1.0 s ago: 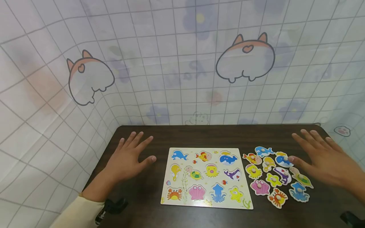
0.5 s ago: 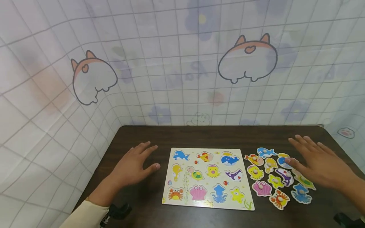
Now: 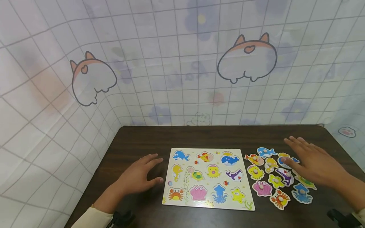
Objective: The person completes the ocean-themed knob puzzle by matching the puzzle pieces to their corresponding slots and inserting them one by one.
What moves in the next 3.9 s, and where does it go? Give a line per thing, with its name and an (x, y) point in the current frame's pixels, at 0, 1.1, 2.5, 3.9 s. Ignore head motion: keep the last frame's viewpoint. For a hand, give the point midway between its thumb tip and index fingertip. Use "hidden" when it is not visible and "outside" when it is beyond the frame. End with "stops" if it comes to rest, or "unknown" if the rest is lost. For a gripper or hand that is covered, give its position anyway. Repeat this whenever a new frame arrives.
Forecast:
left hand: (163, 167) (168, 182) stops
right hand: (279, 147) (269, 147) (260, 148) (259, 149)

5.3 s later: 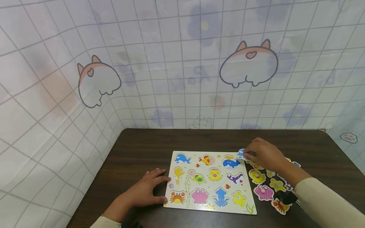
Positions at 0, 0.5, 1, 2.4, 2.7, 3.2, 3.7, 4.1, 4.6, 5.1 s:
light blue dolphin puzzle piece: (244, 154) (237, 153) (229, 153) (212, 153) (207, 153) (202, 153) (196, 154) (192, 155) (188, 156) (183, 158)
right hand: (241, 155) (234, 154) (227, 154) (210, 154) (206, 154) (201, 154) (195, 154) (192, 155) (188, 155) (183, 156)

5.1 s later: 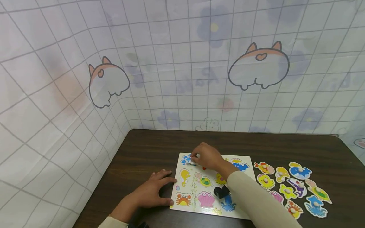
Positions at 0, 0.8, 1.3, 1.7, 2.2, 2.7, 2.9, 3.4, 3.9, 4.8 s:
right hand: (190, 157) (185, 157) (185, 158) (187, 159) (195, 161) (206, 164) (210, 164) (220, 163) (228, 163) (246, 163)

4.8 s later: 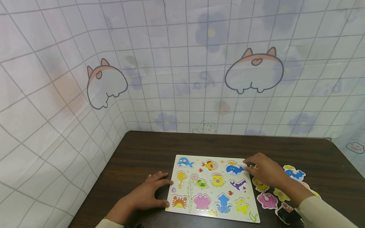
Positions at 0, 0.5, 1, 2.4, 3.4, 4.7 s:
red and yellow fish puzzle piece: (255, 167) (255, 167) (257, 169) (247, 166) (231, 162) (214, 164)
right hand: (241, 165) (248, 166) (252, 167) (242, 164) (227, 161) (212, 162)

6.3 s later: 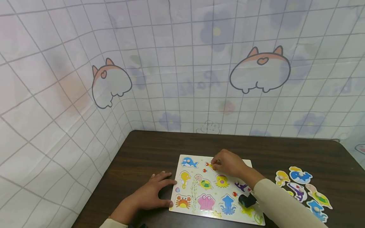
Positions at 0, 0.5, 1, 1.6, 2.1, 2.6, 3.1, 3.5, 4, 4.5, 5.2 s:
right hand: (210, 164) (218, 164) (230, 167) (246, 168) (257, 167) (271, 167) (280, 169) (287, 170) (288, 171) stops

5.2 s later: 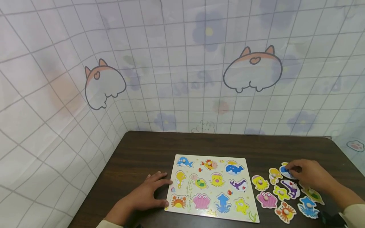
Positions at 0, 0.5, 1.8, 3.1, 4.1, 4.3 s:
dark blue whale puzzle piece with yellow spout: (290, 171) (281, 168) (247, 164) (233, 168) stops
right hand: (283, 170) (275, 166) (244, 163) (228, 167) stops

